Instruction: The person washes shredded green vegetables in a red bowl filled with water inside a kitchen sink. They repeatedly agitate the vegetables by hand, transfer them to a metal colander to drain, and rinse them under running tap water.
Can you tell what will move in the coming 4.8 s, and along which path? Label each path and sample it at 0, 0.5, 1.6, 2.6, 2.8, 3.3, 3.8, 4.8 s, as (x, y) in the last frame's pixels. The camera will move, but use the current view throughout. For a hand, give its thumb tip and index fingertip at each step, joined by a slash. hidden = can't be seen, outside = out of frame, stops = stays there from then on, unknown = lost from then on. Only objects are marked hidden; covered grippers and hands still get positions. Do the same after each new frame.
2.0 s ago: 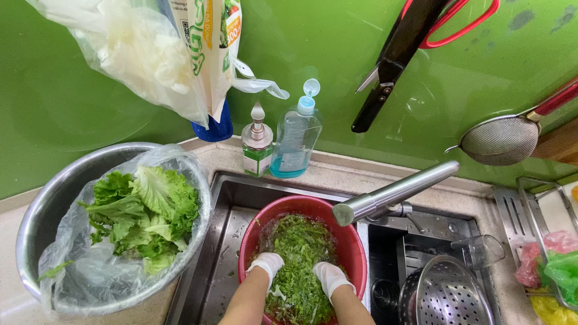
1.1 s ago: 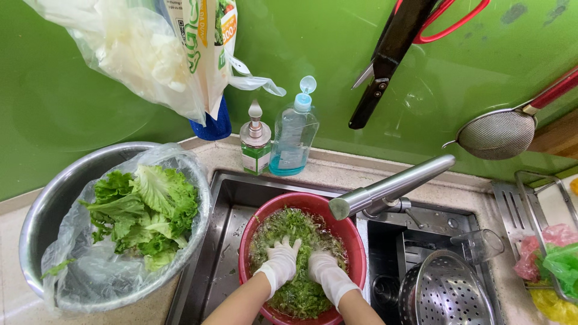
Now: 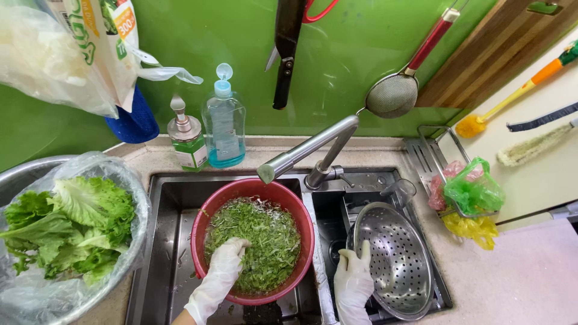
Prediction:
perforated metal colander: (392, 260) (367, 259) (369, 253) stops
shredded green vegetables: (253, 246) (253, 244) (257, 231) (378, 247) (367, 268) (356, 261) (254, 256) (269, 204)
left hand: (243, 246)/(251, 246) (243, 243)/(248, 242) (256, 234)/(254, 222) (375, 264)/(365, 240) (362, 263)/(361, 245) (306, 241)/(308, 236) (240, 226)/(238, 221) (257, 188)/(270, 187)
right hand: (343, 254)/(344, 249) (326, 291)/(327, 284) (261, 234)/(259, 212) (383, 257)/(383, 225) (382, 272)/(377, 242) (370, 243)/(371, 241) (241, 219)/(249, 212) (271, 188)/(262, 192)

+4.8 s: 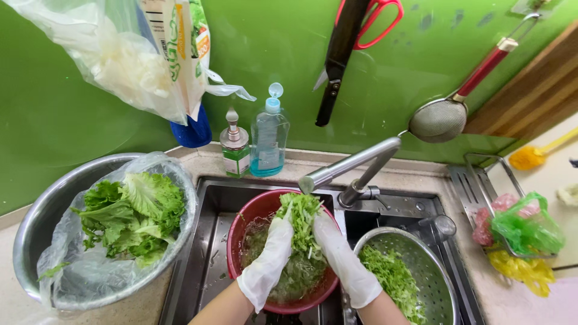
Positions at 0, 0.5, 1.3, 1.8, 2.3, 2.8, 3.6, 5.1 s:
shredded green vegetables: (302, 222) (409, 286) (395, 302) (282, 253) (284, 273) (281, 249) (416, 279) (279, 254)
left hand: (291, 205)/(304, 206) (405, 255)/(399, 258) (391, 253)/(403, 251) (279, 228)/(287, 219) (271, 247)/(265, 254) (267, 231)/(269, 232) (411, 261)/(396, 254) (274, 222)/(279, 212)
right hand: (305, 207)/(295, 210) (427, 268)/(415, 262) (435, 279)/(431, 271) (294, 237)/(290, 226) (295, 260)/(293, 248) (283, 237)/(279, 236) (425, 273)/(423, 265) (287, 227)/(286, 217)

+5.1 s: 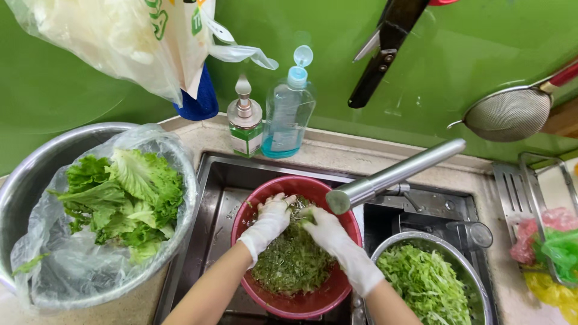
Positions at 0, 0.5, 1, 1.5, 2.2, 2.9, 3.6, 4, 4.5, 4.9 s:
shredded green vegetables: (293, 248) (295, 271) (299, 240) (457, 304) (456, 324) (439, 304) (297, 270) (313, 248) (444, 301) (444, 323)
left hand: (288, 211)/(294, 199) (284, 238)/(285, 242) (285, 218)/(285, 215) (462, 284)/(449, 267) (466, 313)/(468, 308) (339, 250)/(350, 248) (289, 240)/(286, 245) (307, 229)/(312, 235) (466, 289)/(448, 270) (462, 300)/(480, 291)
right hand: (305, 223)/(303, 210) (301, 248)/(299, 247) (299, 219)/(296, 217) (474, 285)/(464, 276) outside/(494, 310) (361, 260)/(357, 248) (294, 249)/(294, 250) (314, 230)/(302, 233) (478, 293)/(466, 275) outside/(494, 299)

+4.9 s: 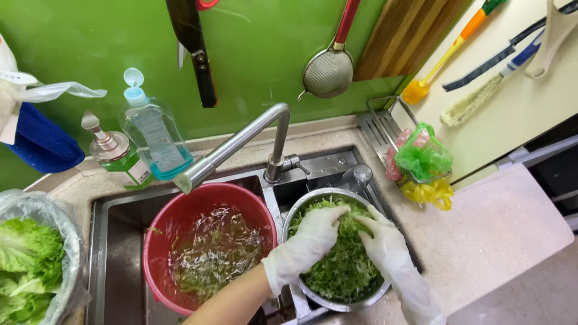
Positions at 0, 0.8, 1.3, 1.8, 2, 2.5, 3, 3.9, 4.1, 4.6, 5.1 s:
shredded green vegetables: (343, 248) (322, 227) (322, 227) (322, 227) (322, 227) (250, 272) (284, 234) (348, 233) (337, 228) stops
left hand: (337, 222)/(348, 210) (284, 213)/(291, 206) (160, 241)/(165, 224) (170, 242)/(171, 223) (190, 232)/(192, 219) (229, 257)/(233, 261) (265, 214)/(276, 215) (351, 229)/(357, 210) (358, 212)/(355, 202) (246, 197)/(277, 199) (165, 220)/(164, 210)
right hand: (362, 232)/(357, 211) (340, 209)/(340, 202) (193, 226)/(189, 221) (222, 281)/(220, 280) (212, 241)/(214, 237) (236, 254)/(242, 258) (277, 222)/(275, 228) (369, 234)/(369, 217) (368, 230)/(374, 214) (291, 215)/(290, 204) (209, 224)/(204, 220)

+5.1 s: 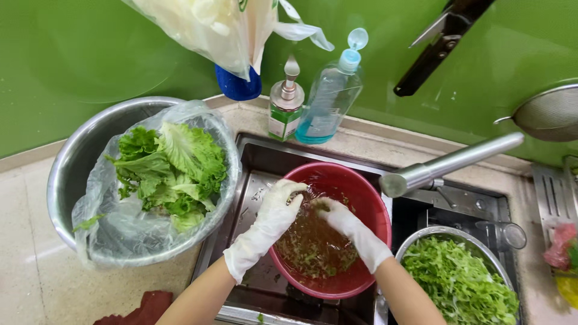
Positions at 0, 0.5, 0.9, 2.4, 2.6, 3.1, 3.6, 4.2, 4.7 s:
left hand: (301, 199)/(304, 188) (290, 195)/(292, 179) (289, 181)/(290, 174) (291, 201)/(295, 186) stops
right hand: (317, 213)/(313, 206) (283, 253)/(279, 251) (335, 224)/(329, 216) (430, 276)/(433, 271) (344, 243)/(343, 239) (312, 258)/(312, 256) (316, 198)/(320, 196) (271, 231)/(266, 221) (318, 253)/(313, 254)

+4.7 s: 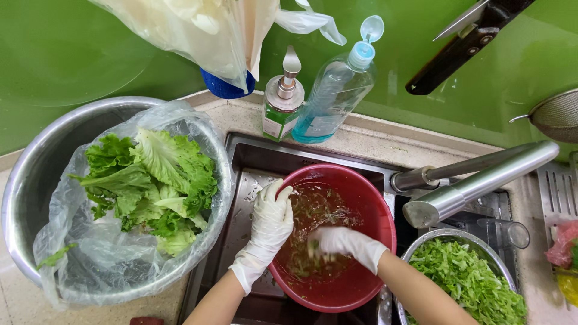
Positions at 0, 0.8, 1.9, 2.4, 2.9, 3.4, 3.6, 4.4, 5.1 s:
right hand: (318, 253)/(312, 254) (324, 286)/(321, 280) (452, 272)/(456, 267) (293, 214)/(290, 211) (302, 279)/(301, 274) (330, 214)/(329, 207) (341, 237)/(341, 232) (285, 239)/(281, 238) (327, 286)/(326, 282)

